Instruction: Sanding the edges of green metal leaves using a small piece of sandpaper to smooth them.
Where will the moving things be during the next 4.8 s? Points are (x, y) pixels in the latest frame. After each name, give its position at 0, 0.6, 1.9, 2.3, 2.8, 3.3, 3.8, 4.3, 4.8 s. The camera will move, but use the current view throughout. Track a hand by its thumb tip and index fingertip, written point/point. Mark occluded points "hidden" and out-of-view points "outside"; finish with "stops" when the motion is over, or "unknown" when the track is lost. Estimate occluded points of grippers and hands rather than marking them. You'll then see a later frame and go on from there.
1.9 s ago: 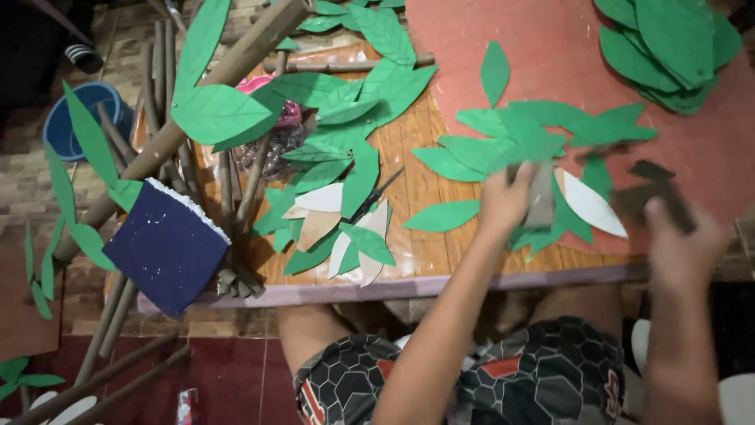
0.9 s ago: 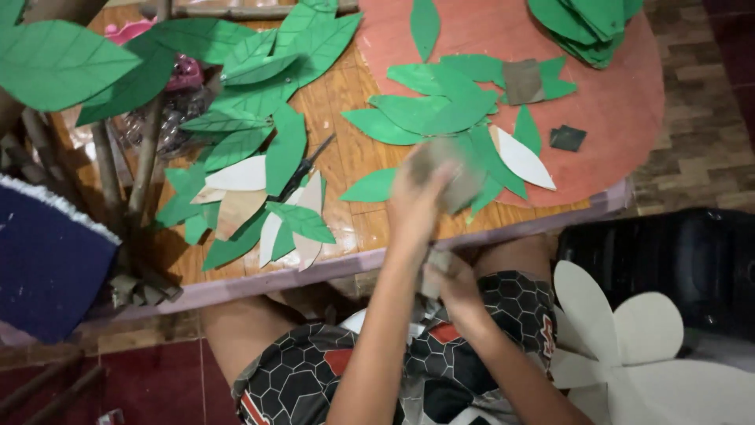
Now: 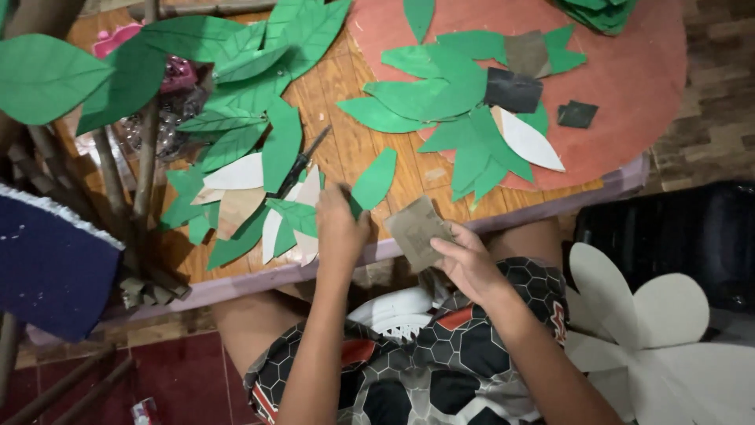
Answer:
green metal leaf: (374, 182) (373, 186) (381, 207) (399, 254) (390, 265) (386, 275) (388, 248) stops
black sandpaper square with brown back: (419, 233) (433, 248) (454, 238) (450, 223) (409, 241) (405, 252) (435, 230) (412, 241) hidden
left hand: (370, 215)/(349, 191) (405, 256)/(420, 255) (398, 225)/(371, 215) (393, 251)/(406, 252) (396, 259)/(395, 254) (388, 259)/(392, 260) (390, 256)/(392, 260) (396, 257)/(401, 259) (397, 260)/(401, 267)
right hand: (426, 240)/(425, 229) (431, 235)/(436, 222) (471, 217)/(447, 182) (438, 228)/(435, 213) (409, 249)/(386, 235) (436, 256)/(383, 234) (426, 243)/(425, 205) (404, 252)/(397, 231) (432, 241)/(399, 214)

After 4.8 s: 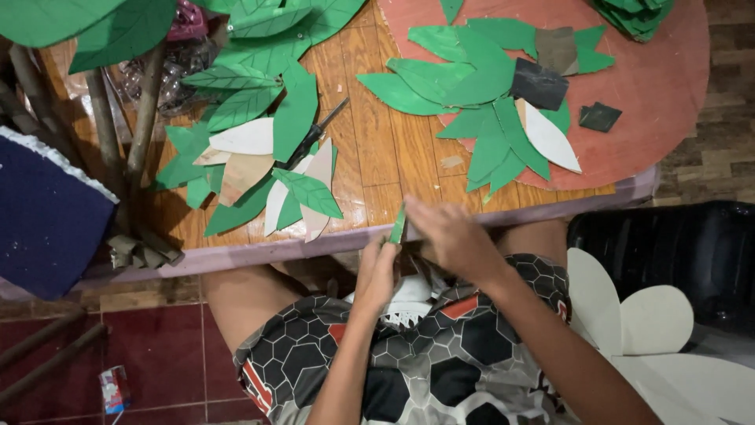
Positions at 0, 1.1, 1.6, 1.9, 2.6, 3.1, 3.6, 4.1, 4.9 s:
green metal leaf: (398, 230) (392, 241) (393, 243) (391, 245) (390, 251) (401, 254) (392, 247) (405, 257) (405, 239)
black sandpaper square with brown back: hidden hidden (436, 216) (425, 217) hidden hidden hidden (415, 219) (421, 226)
left hand: (403, 246)/(405, 254) (395, 248)/(402, 262) (394, 251)/(405, 257) (393, 251)/(407, 254) (399, 254)/(406, 248) (384, 237)/(402, 257) (396, 237)/(397, 251) stops
right hand: (435, 231)/(405, 201) (418, 233)/(393, 227) (421, 232)/(391, 221) (422, 233)/(391, 222) (428, 247)/(388, 233) (429, 238)/(390, 231) (401, 263)/(377, 248) (427, 220)/(393, 212) (419, 258)/(387, 255)

